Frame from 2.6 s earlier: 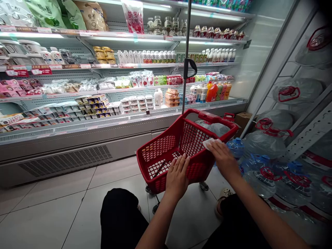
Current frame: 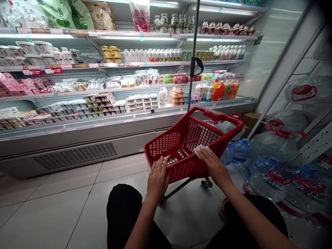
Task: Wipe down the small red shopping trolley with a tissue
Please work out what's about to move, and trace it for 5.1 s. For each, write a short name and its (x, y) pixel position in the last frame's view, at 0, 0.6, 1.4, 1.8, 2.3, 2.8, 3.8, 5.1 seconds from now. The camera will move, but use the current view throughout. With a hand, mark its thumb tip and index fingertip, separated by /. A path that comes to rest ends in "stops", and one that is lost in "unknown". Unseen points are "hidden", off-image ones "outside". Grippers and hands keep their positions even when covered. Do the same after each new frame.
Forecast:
white tissue: (200, 150) (205, 150) (184, 163) (185, 161) (194, 154) (197, 163) (202, 171) (206, 172)
left hand: (166, 173)/(168, 158) (172, 174)/(176, 159) (177, 175)/(178, 159) (173, 173)/(175, 159) (176, 175)/(176, 162) (182, 178)/(179, 162) (182, 178)/(182, 164) (190, 188)/(195, 167)
right hand: (209, 162)/(199, 150) (213, 163)/(203, 150) (195, 174)/(182, 163) (193, 172)/(181, 161) (203, 164)/(193, 153) (209, 177)/(195, 165) (211, 186)/(199, 172) (204, 184)/(198, 169)

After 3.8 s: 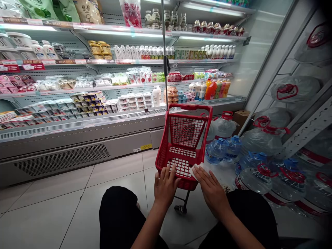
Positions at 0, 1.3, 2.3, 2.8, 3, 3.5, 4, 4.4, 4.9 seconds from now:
small red shopping trolley: (184, 147) (180, 144) (183, 145) (180, 144) (180, 145) (177, 149) (177, 150) (178, 150) (181, 153)
white tissue: (196, 170) (201, 170) (202, 169) (215, 158) (206, 164) (228, 156) (211, 177) (212, 171) (222, 180)
left hand: (177, 178)/(176, 164) (185, 187)/(189, 166) (177, 175)/(182, 162) (183, 177)/(188, 165) (184, 181)/(190, 168) (193, 186)/(201, 174) (189, 181)/(198, 168) (184, 171)/(191, 155) (186, 175)/(197, 162)
right hand: (205, 185)/(193, 171) (198, 183)/(192, 168) (209, 184)/(201, 169) (222, 165)/(216, 153) (213, 175)/(205, 161) (232, 169)/(227, 156) (216, 198)/(205, 180) (209, 185)/(202, 168) (228, 184)/(219, 168)

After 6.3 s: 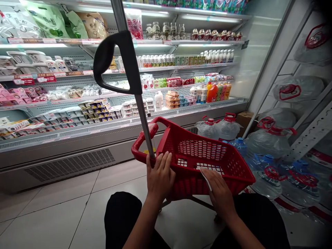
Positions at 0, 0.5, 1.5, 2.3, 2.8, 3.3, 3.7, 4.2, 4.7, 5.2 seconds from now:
small red shopping trolley: (192, 160) (193, 163) (192, 162) (190, 158) (188, 155) (188, 155) (187, 154) (184, 152) (183, 151) (178, 152)
white tissue: (205, 175) (172, 161) (207, 174) (219, 175) (207, 174) (194, 172) (213, 187) (205, 183) (199, 184) (204, 178)
left hand: (170, 167)/(173, 153) (172, 172)/(173, 153) (175, 172)/(178, 159) (179, 171)/(181, 157) (180, 170)/(183, 154) (189, 175)/(191, 159) (188, 169)/(185, 154) (187, 173)/(180, 157) (179, 172)/(177, 157) (174, 175)/(175, 162)
right hand: (212, 185)/(202, 170) (162, 174)/(158, 159) (216, 187)/(203, 172) (223, 190)/(212, 172) (214, 182)/(204, 166) (200, 180)/(191, 165) (223, 204)/(208, 185) (221, 204)/(203, 188) (209, 205)/(192, 184) (218, 198)/(202, 182)

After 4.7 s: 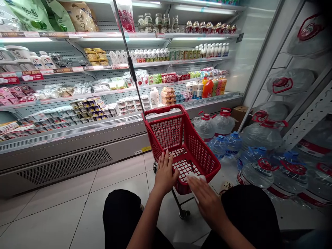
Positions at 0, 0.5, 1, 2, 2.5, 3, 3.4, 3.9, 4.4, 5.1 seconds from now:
small red shopping trolley: (179, 147) (174, 149) (169, 153) (172, 152) (174, 152) (176, 152) (177, 153) (176, 154) stops
white tissue: (195, 178) (200, 172) (189, 175) (172, 179) (172, 169) (184, 159) (206, 144) (199, 149) (196, 151) (201, 144)
left hand: (175, 169)/(173, 154) (170, 171)/(171, 159) (187, 200)/(181, 176) (175, 194)/(163, 171) (167, 184)/(167, 168) (173, 182)/(171, 167) (167, 182)/(168, 169) (185, 175)/(186, 161) (185, 177)/(186, 162) (182, 179)/(183, 165)
right hand: (204, 199)/(188, 179) (213, 191)/(197, 177) (203, 186)/(187, 180) (180, 191)/(167, 187) (183, 180)/(167, 174) (193, 172)/(180, 161) (218, 158)/(204, 147) (210, 161)/(196, 151) (209, 162)/(193, 155) (213, 157)/(198, 149)

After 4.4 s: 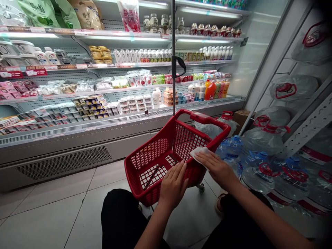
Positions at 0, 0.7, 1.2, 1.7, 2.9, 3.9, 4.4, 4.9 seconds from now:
small red shopping trolley: (174, 156) (175, 156) (178, 153) (177, 152) (176, 151) (172, 151) (174, 150) (180, 147)
white tissue: (198, 153) (203, 146) (185, 162) (200, 142) (191, 151) (193, 146) (187, 173) (181, 172)
left hand: (186, 178)/(187, 164) (183, 181)/(184, 166) (180, 183)/(182, 168) (177, 185)/(177, 168) (175, 186)/(175, 169) (172, 187)/(175, 175) (175, 182)/(176, 170) (170, 182)/(175, 169)
right hand: (211, 165)/(195, 156) (215, 160)/(200, 150) (197, 172)/(182, 164) (207, 152)/(197, 143) (200, 162)/(188, 155) (200, 156)/(188, 148) (200, 192)/(183, 181) (188, 189)/(175, 176)

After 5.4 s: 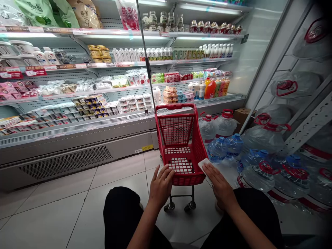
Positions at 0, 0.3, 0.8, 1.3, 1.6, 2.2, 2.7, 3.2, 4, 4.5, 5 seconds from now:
small red shopping trolley: (180, 146) (180, 145) (181, 146) (180, 145) (179, 149) (174, 150) (172, 155) stops
white tissue: (204, 165) (210, 159) (201, 174) (206, 170) (208, 176) (206, 161) (205, 160) (196, 160) (180, 159) (180, 159) (205, 169)
left hand: (168, 178)/(176, 172) (178, 182)/(186, 171) (188, 187)/(193, 171) (185, 173)/(193, 160) (190, 181)/(196, 167) (183, 173)/(188, 157) (169, 168)/(173, 154) (175, 172)/(176, 154) (166, 169)/(168, 154) (170, 169)/(174, 158) (164, 166)/(166, 152)
right hand: (217, 183)/(205, 168) (219, 174)/(211, 160) (207, 192)/(198, 179) (207, 186)/(203, 171) (212, 195)/(205, 181) (209, 177)/(203, 162) (207, 172)/(201, 158) unknown

